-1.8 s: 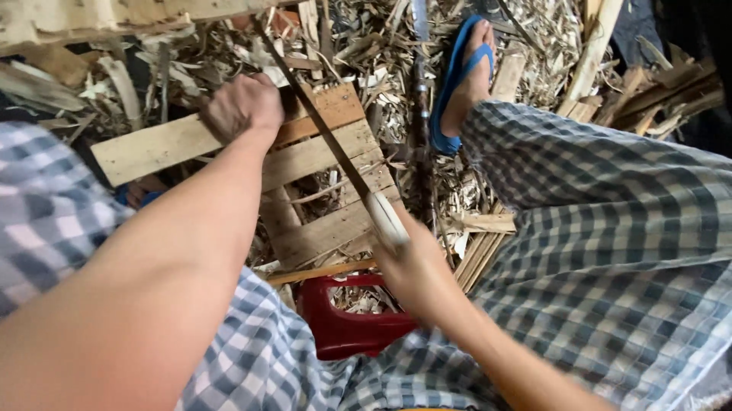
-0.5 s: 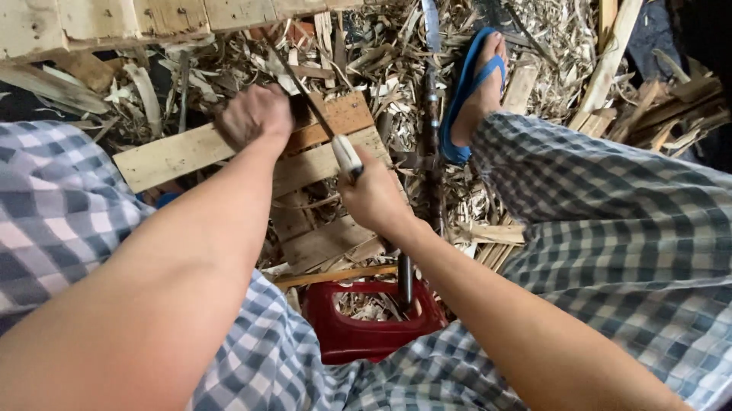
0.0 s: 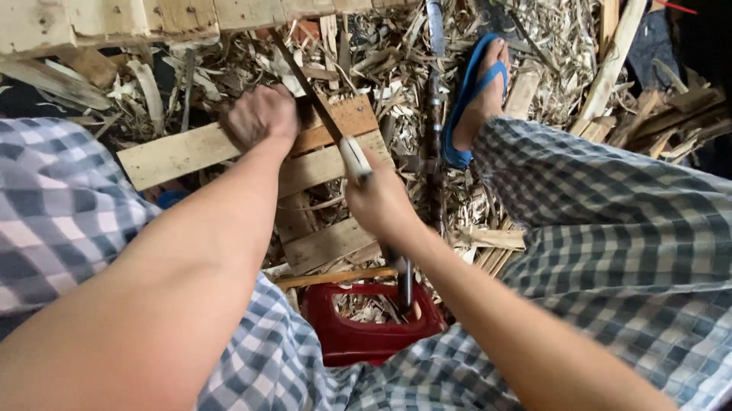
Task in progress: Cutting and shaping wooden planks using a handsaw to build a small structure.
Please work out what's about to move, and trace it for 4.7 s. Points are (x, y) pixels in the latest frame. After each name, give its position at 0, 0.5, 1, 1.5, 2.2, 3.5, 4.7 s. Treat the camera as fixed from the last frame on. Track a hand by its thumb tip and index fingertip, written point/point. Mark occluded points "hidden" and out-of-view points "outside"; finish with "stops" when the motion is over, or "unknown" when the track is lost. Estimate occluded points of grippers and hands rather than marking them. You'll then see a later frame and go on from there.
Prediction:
handsaw with black and white handle: (341, 142) (341, 139) (342, 144) (349, 158) (362, 195) (366, 199) (332, 132)
stacked pair of thin pale wooden planks: (220, 143) (213, 136) (208, 136) (207, 140) (206, 148) (197, 141) (208, 139)
left hand: (277, 86)/(276, 105) (268, 81)/(275, 106) (269, 80)/(270, 103) (272, 82)/(273, 105) (262, 89)/(265, 111) (258, 80)/(260, 102) (266, 83)/(273, 107)
right hand: (355, 191)/(357, 156) (352, 192)/(354, 159) (352, 196)/(352, 170) (361, 209)/(364, 170) (375, 237)/(372, 198) (374, 246)/(369, 216) (347, 188)/(347, 146)

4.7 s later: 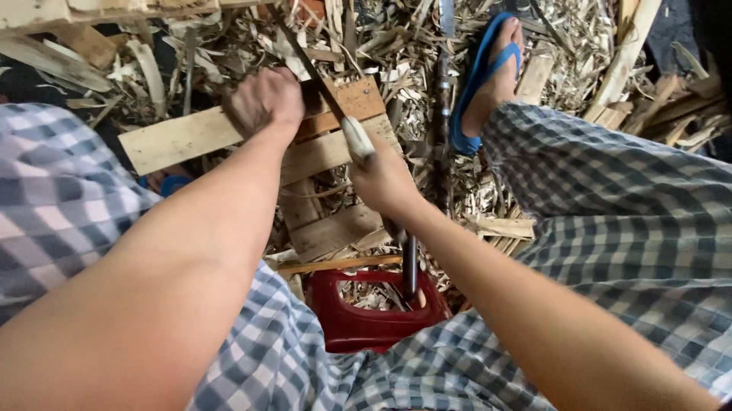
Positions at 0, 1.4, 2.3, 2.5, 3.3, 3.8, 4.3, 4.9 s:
handsaw with black and white handle: (345, 123) (362, 146) (372, 182) (347, 125) (416, 144) (439, 192) (435, 200) (419, 198)
stacked pair of thin pale wooden planks: (220, 128) (217, 126) (213, 127) (224, 127) (234, 129) (247, 108) (318, 8) outside
left hand: (278, 74)/(284, 98) (282, 66)/(285, 90) (272, 73)/(276, 93) (283, 72)/(284, 92) (280, 74)/(283, 88) (289, 33)/(288, 65) outside outside
right hand: (358, 180)/(360, 138) (373, 193)/(372, 164) (385, 228)/(385, 200) (349, 172)/(351, 149) (405, 192)/(409, 187) (423, 223)/(426, 237) (414, 228)/(417, 238) (396, 237)/(396, 242)

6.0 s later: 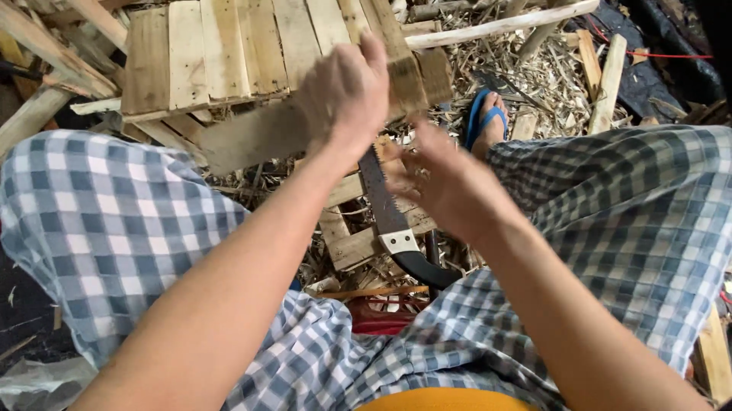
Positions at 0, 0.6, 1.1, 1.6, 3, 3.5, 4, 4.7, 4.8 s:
stacked pair of thin pale wooden planks: (329, 114) (420, 127) (421, 83) (386, 76) (427, 92) (429, 95) (425, 96) (388, 68) (397, 75)
left hand: (371, 28)/(374, 85) (400, 76)/(391, 117) (407, 80)/(413, 86) (373, 74)/(377, 73) (421, 124)/(411, 101) (420, 124)/(394, 92) (414, 130)/(410, 115) (391, 80)/(394, 73) (391, 82)/(394, 80)
right hand: (419, 139)/(407, 130) (517, 95)/(511, 102) (505, 75)/(477, 82) (429, 139)/(401, 146) (439, 184)/(419, 183) (439, 186)/(430, 188) (437, 188)/(419, 191) (485, 140)/(464, 123) (505, 123)/(486, 110)

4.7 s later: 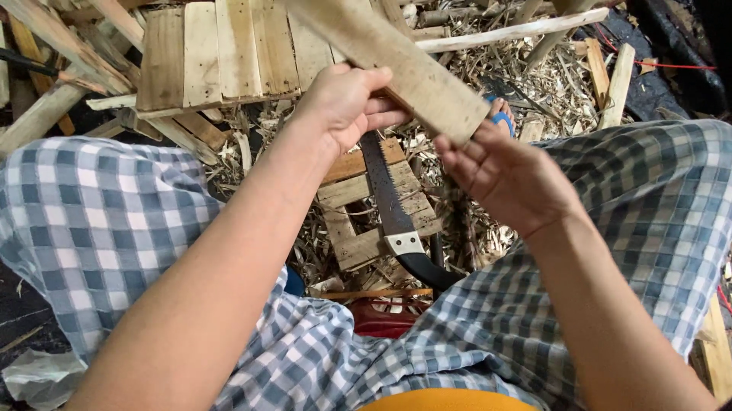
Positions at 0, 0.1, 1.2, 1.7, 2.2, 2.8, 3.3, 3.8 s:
stacked pair of thin pale wooden planks: (387, 59) (395, 66) (410, 73) (396, 91) (384, 102) (394, 103) (387, 104) (361, 128)
left hand: (388, 71)/(393, 65) (389, 74)/(392, 72) (407, 100)/(406, 88) (391, 75)/(392, 71) (381, 87)/(382, 81) (403, 72)/(384, 72) (417, 91)/(392, 86) (386, 101)/(363, 100)
right hand: (483, 133)/(462, 117) (504, 115)/(484, 103) (452, 168)/(442, 155) (431, 189)/(422, 177) (429, 185)/(421, 190) (446, 158)/(406, 177) (448, 160)/(406, 172) (433, 169)/(415, 181)

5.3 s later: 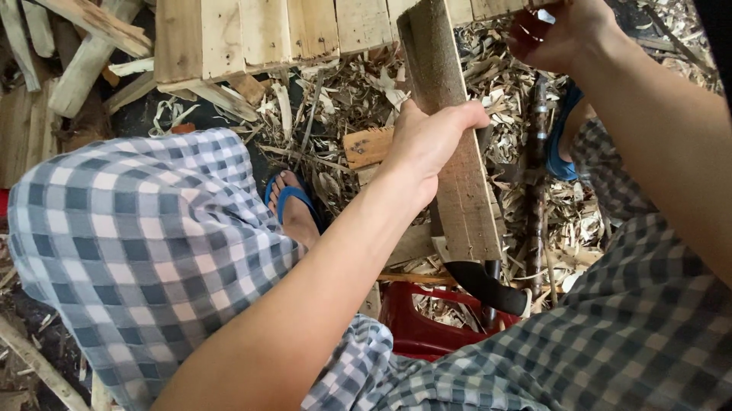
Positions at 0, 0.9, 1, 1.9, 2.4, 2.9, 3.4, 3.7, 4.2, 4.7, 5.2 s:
stacked pair of thin pale wooden planks: (453, 137) (456, 138) (454, 138) (443, 124) (407, 108) (410, 117) (427, 102) (440, 85) (419, 119) (405, 129) (400, 145)
left hand: (484, 122)/(458, 104) (491, 120)/(469, 100) (490, 120)/(466, 100) (499, 107)/(466, 87) (462, 72)/(399, 76) (415, 87)/(401, 78) (412, 67)/(400, 60) (433, 84)/(411, 68) (413, 114)/(390, 96) (394, 136)/(379, 123) (390, 136)/(374, 132)
right hand: outside outside outside (585, 12)/(568, 23) (512, 122)/(467, 150) (479, 221)/(476, 213) (477, 223)/(471, 213) (480, 211)/(471, 195) (467, 214)/(463, 210) (439, 228)/(441, 224) (421, 253)/(430, 244)

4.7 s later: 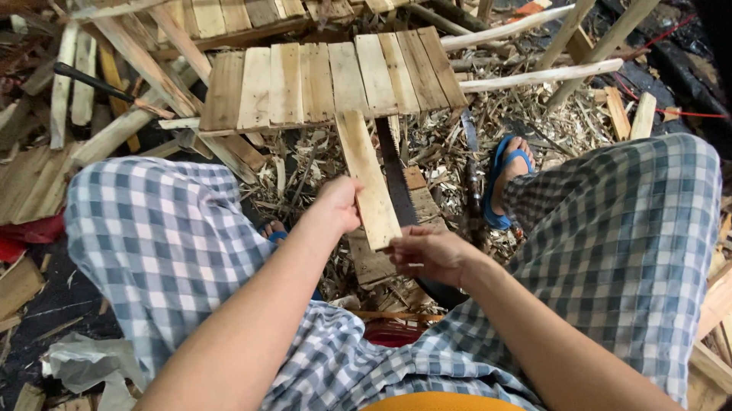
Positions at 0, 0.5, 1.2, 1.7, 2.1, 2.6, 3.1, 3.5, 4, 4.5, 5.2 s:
handsaw with black and white handle: (405, 215) (405, 215) (405, 215) (405, 215) (405, 215) (405, 215) (405, 215) (405, 215) (411, 234) (413, 232) (420, 235)
stacked pair of thin pale wooden planks: (367, 180) (364, 189) (366, 193) (354, 184) (352, 179) (387, 185) (386, 204) (372, 225) (364, 228) stops
left hand: (360, 186)/(350, 185) (358, 186)/(347, 191) (363, 191)/(354, 193) (355, 190)/(356, 194) (353, 184)/(357, 190) (384, 204)/(383, 195) (375, 221)/(378, 209) (380, 236)/(371, 239) (371, 237)/(355, 240) (395, 256)/(355, 234) (396, 254)/(358, 234)
right hand: (392, 240)/(393, 239) (380, 254)/(386, 251) (375, 257)/(381, 252) (360, 255)/(360, 249) (363, 248)/(357, 242) (392, 244)/(387, 238) (423, 245)/(416, 241) (425, 251)/(420, 251) (411, 266)/(420, 251) (416, 283)/(437, 234) (420, 284)/(449, 244)

